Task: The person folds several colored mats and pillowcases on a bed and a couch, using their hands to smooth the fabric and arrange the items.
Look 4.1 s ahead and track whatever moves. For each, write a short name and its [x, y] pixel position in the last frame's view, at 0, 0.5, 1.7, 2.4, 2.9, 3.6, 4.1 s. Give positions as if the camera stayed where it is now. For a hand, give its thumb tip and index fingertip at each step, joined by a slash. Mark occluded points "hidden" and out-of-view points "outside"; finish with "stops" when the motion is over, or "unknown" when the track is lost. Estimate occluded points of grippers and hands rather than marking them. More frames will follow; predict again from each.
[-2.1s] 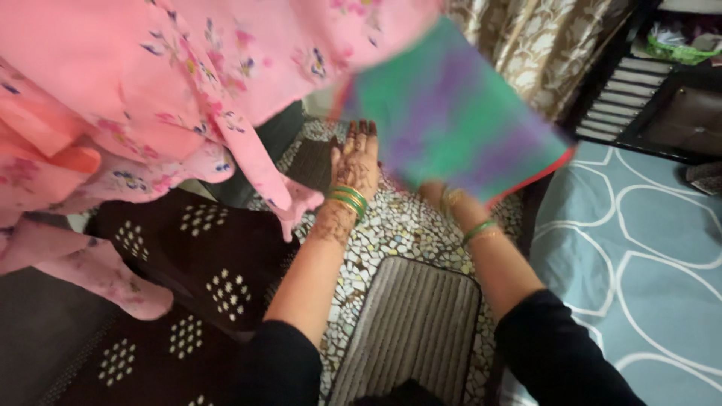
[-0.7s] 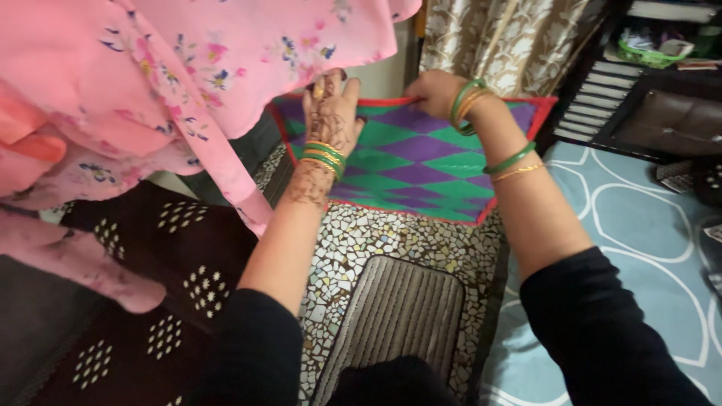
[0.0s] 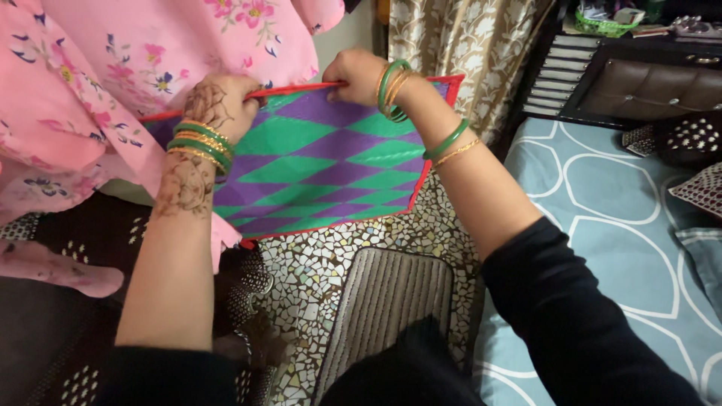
green and purple diamond mat: [322, 158] [326, 154] [462, 215] [315, 258] [271, 304] [322, 308] [287, 389]
left hand: [256, 103]/[253, 98] [260, 112]/[261, 106] [436, 169]/[434, 164] [282, 206]/[276, 201] [231, 250]/[227, 237] [296, 232]/[300, 216] [262, 310]/[264, 295]
right hand: [330, 101]/[336, 91] [319, 102]/[321, 97] [502, 154]/[486, 146] [349, 192]/[346, 185] [314, 222]/[308, 218] [377, 223]/[378, 214] [376, 286]/[371, 274]

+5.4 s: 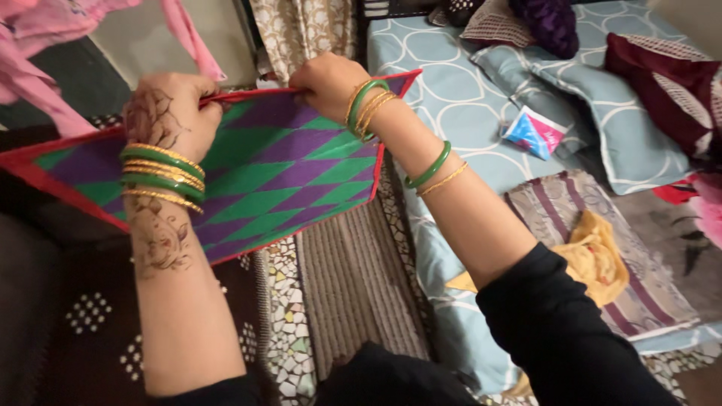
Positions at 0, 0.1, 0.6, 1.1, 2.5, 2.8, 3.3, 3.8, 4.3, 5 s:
green and purple diamond mat: [259, 169] [272, 180] [296, 229] [335, 240] [577, 287] [655, 304] outside outside outside outside
left hand: [219, 102]/[217, 87] [228, 114]/[226, 99] [255, 151]/[251, 138] [305, 174]/[304, 160] [630, 181]/[636, 161] outside outside outside outside outside
right hand: [305, 96]/[296, 91] [313, 106]/[305, 101] [342, 136]/[336, 130] [394, 170]/[391, 160] [704, 201]/[719, 193] outside outside outside outside outside

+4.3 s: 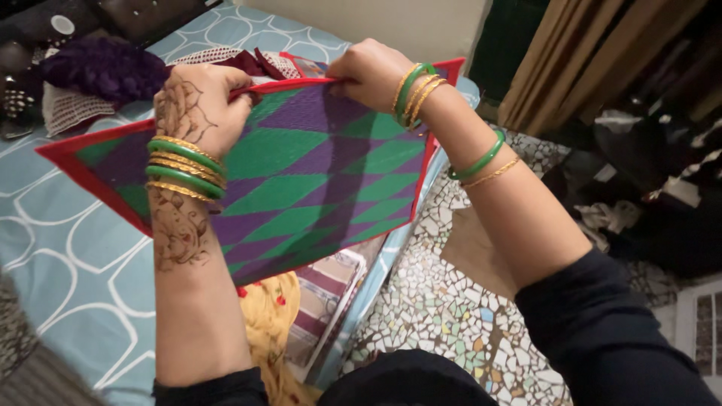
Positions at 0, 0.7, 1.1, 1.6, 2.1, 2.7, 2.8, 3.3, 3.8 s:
green and purple diamond mat: [293, 175] [362, 121] [380, 107] [364, 93] [354, 30] outside outside outside outside
left hand: [252, 94]/[251, 79] [341, 49]/[342, 43] [367, 30]/[367, 24] [329, 8]/[329, 1] outside outside outside outside outside
right hand: [337, 89]/[340, 84] [409, 56]/[405, 52] [420, 45]/[421, 42] [386, 11]/[388, 8] outside outside outside outside outside

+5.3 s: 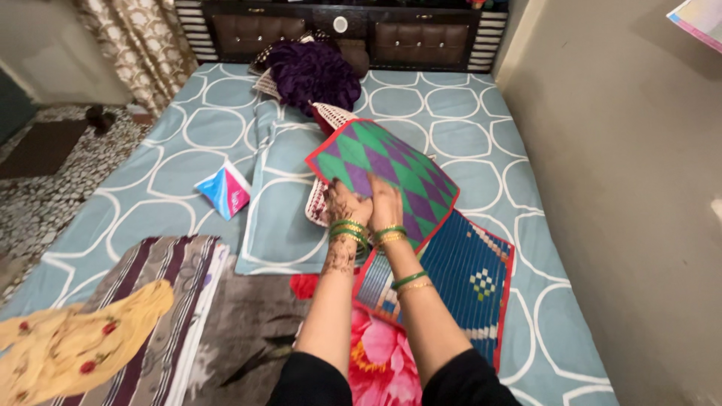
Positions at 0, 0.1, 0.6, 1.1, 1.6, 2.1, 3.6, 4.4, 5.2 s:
green and purple diamond mat: [389, 180] [335, 182] [335, 182] [335, 182] [335, 182] [335, 182] hidden hidden hidden
left hand: [369, 199]/[332, 178] [359, 189]/[323, 168] [275, 182]/[218, 163] [150, 239]/[60, 220] [6, 303]/outside outside outside unknown
right hand: [364, 197]/[369, 173] [353, 186]/[361, 162] [279, 184]/[282, 156] [157, 230]/[150, 196] [18, 296]/outside outside outside outside outside

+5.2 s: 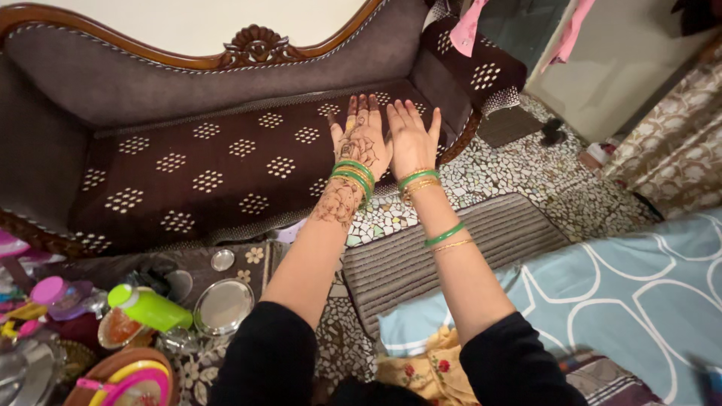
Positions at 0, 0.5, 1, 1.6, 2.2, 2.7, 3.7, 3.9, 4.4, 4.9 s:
left hand: [392, 136]/[369, 97] [378, 77]/[361, 45] [383, 51]/[369, 23] [387, 28]/[377, 1] [384, 2]/outside outside outside outside outside [452, 5]/outside
right hand: [393, 131]/[393, 106] [380, 78]/[381, 51] [386, 53]/[386, 30] [390, 29]/[391, 8] [389, 3]/outside outside outside outside [448, 6]/outside [460, 25]/[461, 10]

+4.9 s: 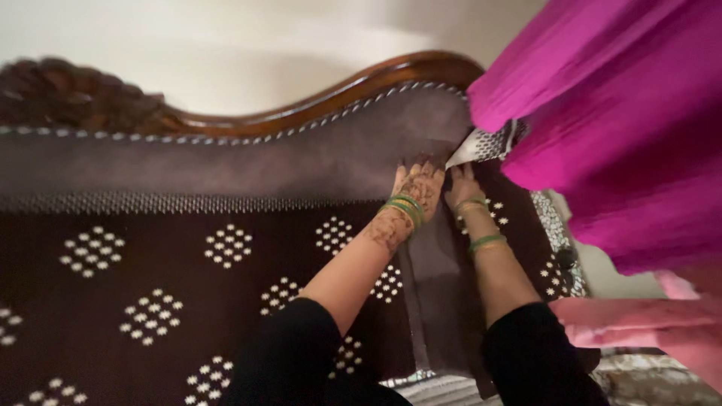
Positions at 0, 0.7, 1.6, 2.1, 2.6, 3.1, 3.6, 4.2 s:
brown armrest cover with white dot clusters: [519, 231] [505, 214] [507, 239] [507, 244] [499, 253] [505, 244] [495, 251] [426, 238]
left hand: [434, 187]/[439, 166] [384, 214]/[385, 192] [410, 193]/[415, 169] [386, 184]/[405, 168] [397, 214]/[402, 192] [381, 208]/[386, 205] [418, 228]/[445, 210] [332, 210]/[340, 203]
right hand: [446, 192]/[453, 163] [434, 151]/[445, 142] [422, 190]/[419, 184] [397, 221]/[420, 197] [419, 223]/[417, 201] [475, 265]/[480, 239] [437, 249]/[443, 238] [436, 262]/[434, 239]

